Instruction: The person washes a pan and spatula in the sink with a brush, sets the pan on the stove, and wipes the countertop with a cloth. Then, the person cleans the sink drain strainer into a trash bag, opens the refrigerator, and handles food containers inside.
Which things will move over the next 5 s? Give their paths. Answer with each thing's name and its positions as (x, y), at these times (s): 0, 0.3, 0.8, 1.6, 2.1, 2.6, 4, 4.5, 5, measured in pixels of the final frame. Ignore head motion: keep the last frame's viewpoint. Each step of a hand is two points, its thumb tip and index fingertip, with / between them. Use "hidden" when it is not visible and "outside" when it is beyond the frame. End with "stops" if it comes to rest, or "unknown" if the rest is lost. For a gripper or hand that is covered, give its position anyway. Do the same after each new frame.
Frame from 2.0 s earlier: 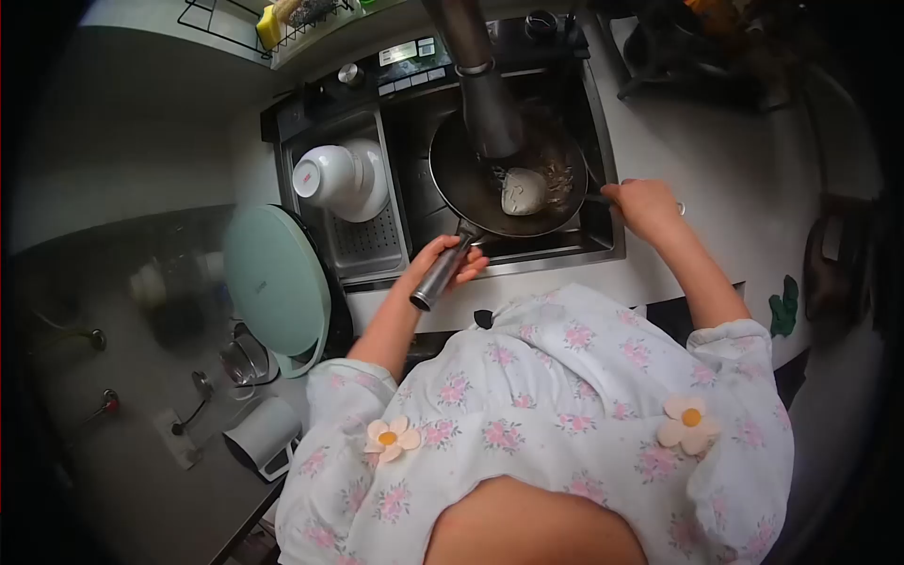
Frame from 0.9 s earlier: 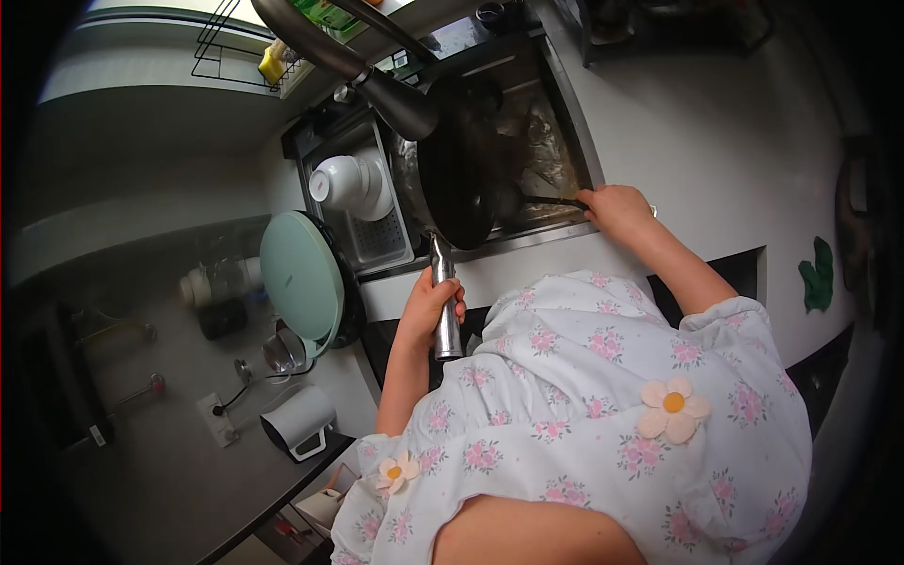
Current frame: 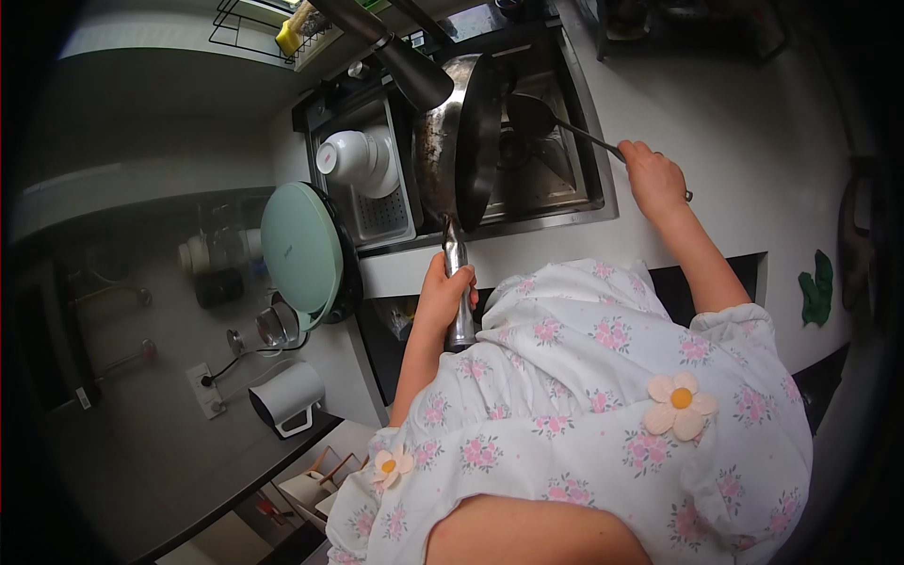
dark pan with steel handle: (459, 144) (461, 145) (464, 143) (460, 145) (484, 136) stops
steel spatula: (585, 136) (585, 135) (589, 139) (581, 143) (562, 153) (543, 171) (460, 193) stops
left hand: (472, 268)/(464, 263) (474, 271)/(465, 265) (478, 273)/(467, 265) (475, 270)/(468, 263) (479, 240)/(478, 239) (446, 210)/(460, 214) (455, 222)/(457, 200) (443, 227)/(448, 206) (445, 230)/(450, 209)
right hand: (634, 164)/(629, 154) (636, 163)/(630, 152) (640, 163)/(634, 154) (632, 168)/(628, 153) (616, 179)/(612, 160) (579, 204)/(579, 184) (479, 89)/(455, 70) outside outside

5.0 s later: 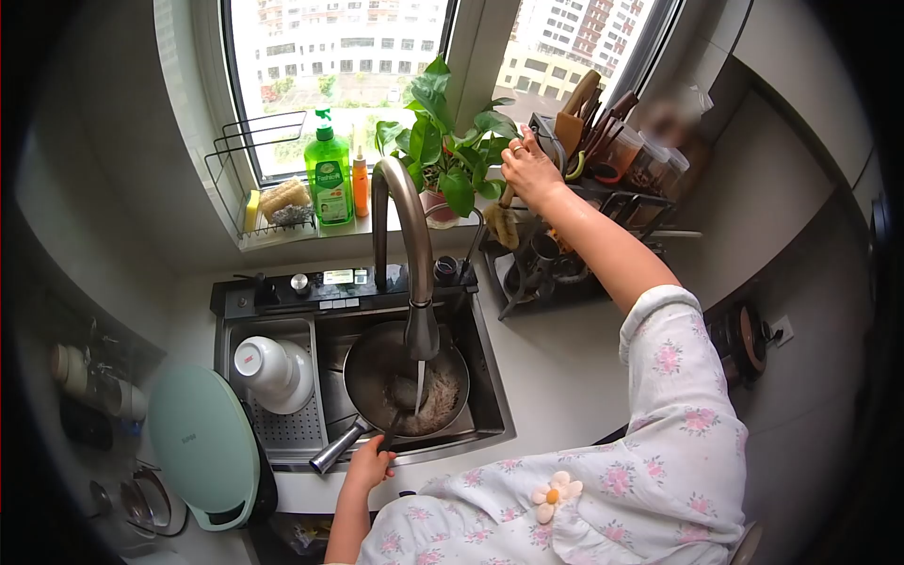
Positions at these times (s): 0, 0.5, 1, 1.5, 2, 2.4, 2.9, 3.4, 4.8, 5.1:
wooden-handled fiber pot brush: (503, 212) (514, 234) (424, 401) (423, 394) (442, 386) (425, 406) (411, 416) (433, 384) (435, 381) (425, 406)
left hand: (384, 454)/(382, 437) (381, 445)/(377, 432) (370, 452)/(369, 439) (372, 449)/(371, 437) (371, 452)/(369, 439) (374, 451)/(373, 440) (358, 441)/(360, 428) (373, 431)/(373, 420) (376, 441)/(379, 460) (384, 442)/(386, 460)
right hand: (515, 173)/(515, 167) (556, 237)/(544, 219) (452, 407)/(450, 401) (446, 404)/(445, 404) (463, 400)/(462, 401) (449, 415)/(445, 411) (433, 420)/(433, 421) (450, 394)/(451, 395) (446, 382)/(452, 388) (449, 417)/(449, 418)

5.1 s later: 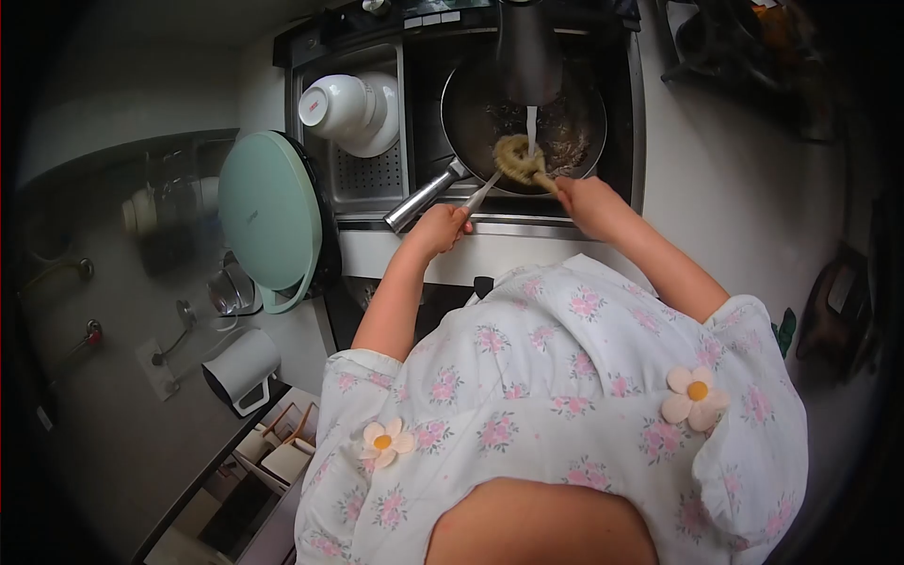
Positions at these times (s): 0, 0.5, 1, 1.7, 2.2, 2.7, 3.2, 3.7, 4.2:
steel spatula: (493, 181) (490, 175) (472, 193) (479, 198) (471, 192) (472, 198) (491, 201) (477, 202) (473, 198)
wooden-handled fiber pot brush: (534, 169) (539, 135) (531, 157) (558, 155) (530, 159) (550, 145) (547, 158) (574, 141) (544, 153)
left hand: (468, 208)/(466, 233) (462, 203)/(451, 219) (438, 239)/(431, 259) (438, 250)/(431, 271) (445, 248)/(444, 274) (434, 254)/(430, 277) (454, 246)/(444, 268) (440, 256)/(435, 279) (436, 253)/(431, 273)
right hand: (561, 195)/(561, 194) (558, 142)/(561, 144) (551, 173)/(549, 173) (582, 177)/(570, 169) (556, 179)/(557, 183) (566, 163)/(564, 163) (573, 178)/(569, 174) (594, 160)/(590, 157) (567, 174)/(562, 170)

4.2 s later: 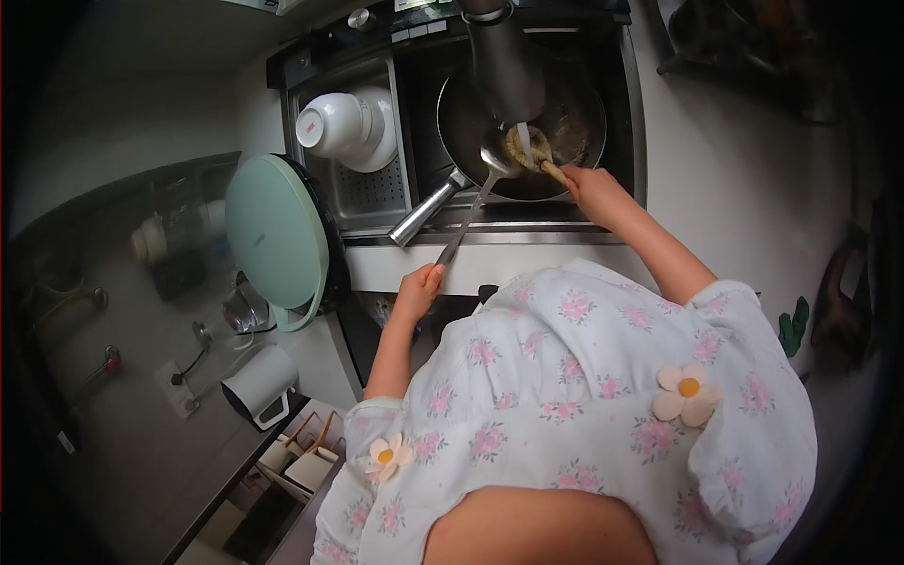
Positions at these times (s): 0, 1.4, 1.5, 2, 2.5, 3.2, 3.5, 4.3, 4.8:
steel spatula: (475, 208) (537, 147) (534, 157) (498, 211) (439, 190) (400, 235) (392, 253) (462, 234) (365, 281)
wooden-handled fiber pot brush: (541, 160) (584, 147) (586, 151) (578, 157) (559, 175) (530, 172) (509, 144) (572, 148) (550, 134)
left hand: (442, 265)/(438, 285) (508, 182)/(505, 158) (502, 192)/(497, 168) (464, 249)/(450, 232) (416, 260)/(397, 257) (402, 307)/(393, 309) (396, 331)/(386, 331) (448, 303)/(430, 298) (375, 356)/(373, 353)
right hand: (565, 179)/(561, 175) (599, 163)/(596, 162) (598, 164)/(596, 161) (595, 177)/(596, 171) (590, 199)/(572, 185) (551, 198)/(552, 187) (536, 170)/(530, 155) (521, 149)/(520, 160) (586, 146)/(570, 128)

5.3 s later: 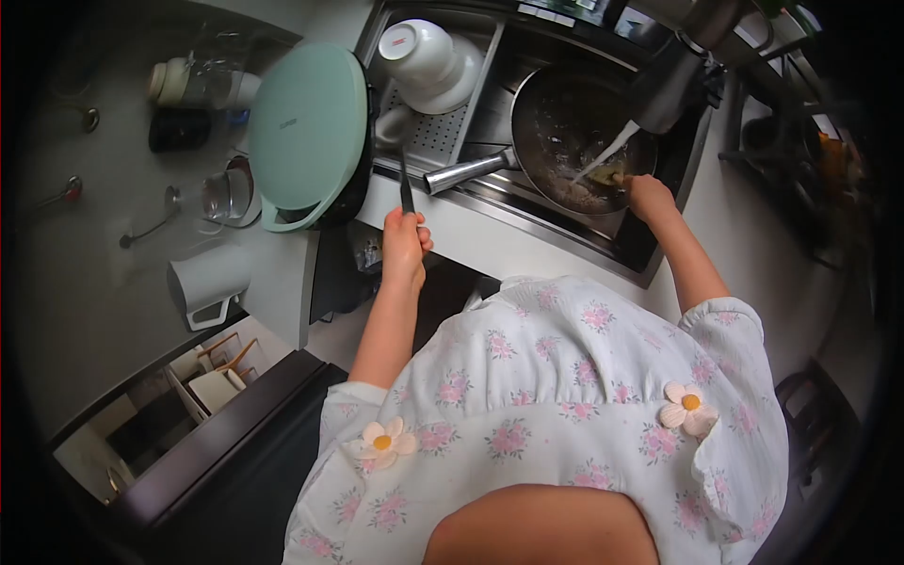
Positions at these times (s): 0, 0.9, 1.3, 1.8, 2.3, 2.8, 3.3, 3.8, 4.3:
dark pan with steel handle: (583, 140) (582, 141) (586, 150) (627, 196) (627, 187) (592, 156) (576, 136) stops
steel spatula: (404, 175) (425, 136) stops
wooden-handled fiber pot brush: (613, 174) hidden hidden (626, 106) (621, 96) (648, 158) (625, 173) (592, 169) (558, 133)
left hand: (414, 214)/(411, 208) (470, 181)/(467, 157) (488, 209)/(483, 201) (533, 253)/(531, 255) (522, 257)/(529, 260) (526, 227)/(514, 227) (460, 173)/(459, 148) (481, 168)/(457, 141) (479, 167)/(457, 140)
right hand: (637, 193)/(628, 186) (641, 135)/(643, 133) (656, 141)/(655, 136) (678, 121)/(675, 115) (660, 105)/(659, 99) (684, 178)/(680, 176) (637, 197)/(630, 187) (603, 189)/(595, 182) (589, 168)/(587, 167)

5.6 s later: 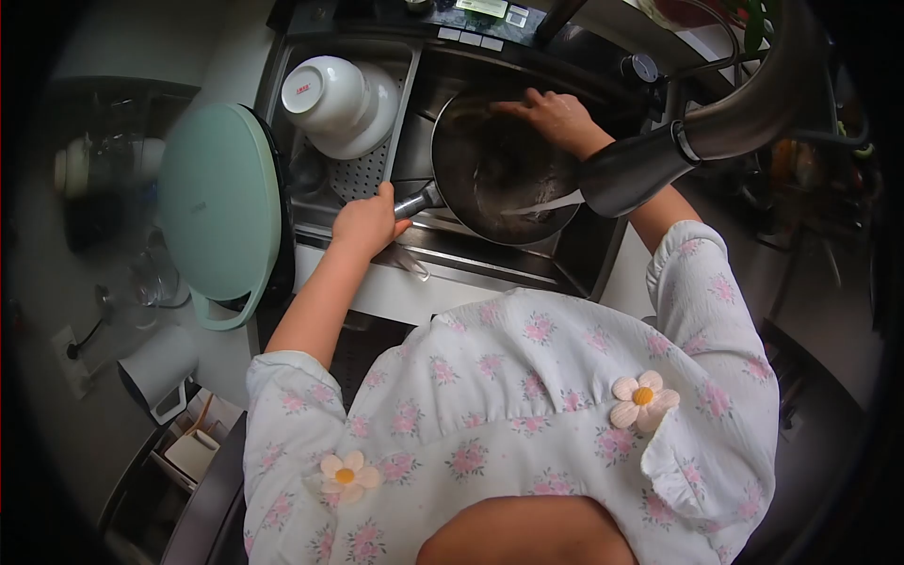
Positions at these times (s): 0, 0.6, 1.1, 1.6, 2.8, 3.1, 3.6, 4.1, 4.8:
wooden-handled fiber pot brush: (501, 109) (513, 150) (536, 140) (532, 233) (501, 221) (536, 135) hidden hidden (538, 129)
left hand: (405, 224)/(381, 200) (405, 225)/(381, 201) (405, 224)/(381, 201) (402, 226)/(383, 199) (407, 225)/(383, 199) (409, 224)/(383, 200) (409, 227)/(384, 200) (508, 101)/(500, 96) (474, 65)/(482, 64)
right hand: (546, 113)/(510, 97) (528, 167)/(520, 153) (553, 151)/(539, 139) (553, 235)/(559, 237) (530, 229)/(524, 220) (539, 149)/(534, 139) (586, 179)/(587, 174) (596, 150)/(595, 142) (546, 140)/(549, 125)

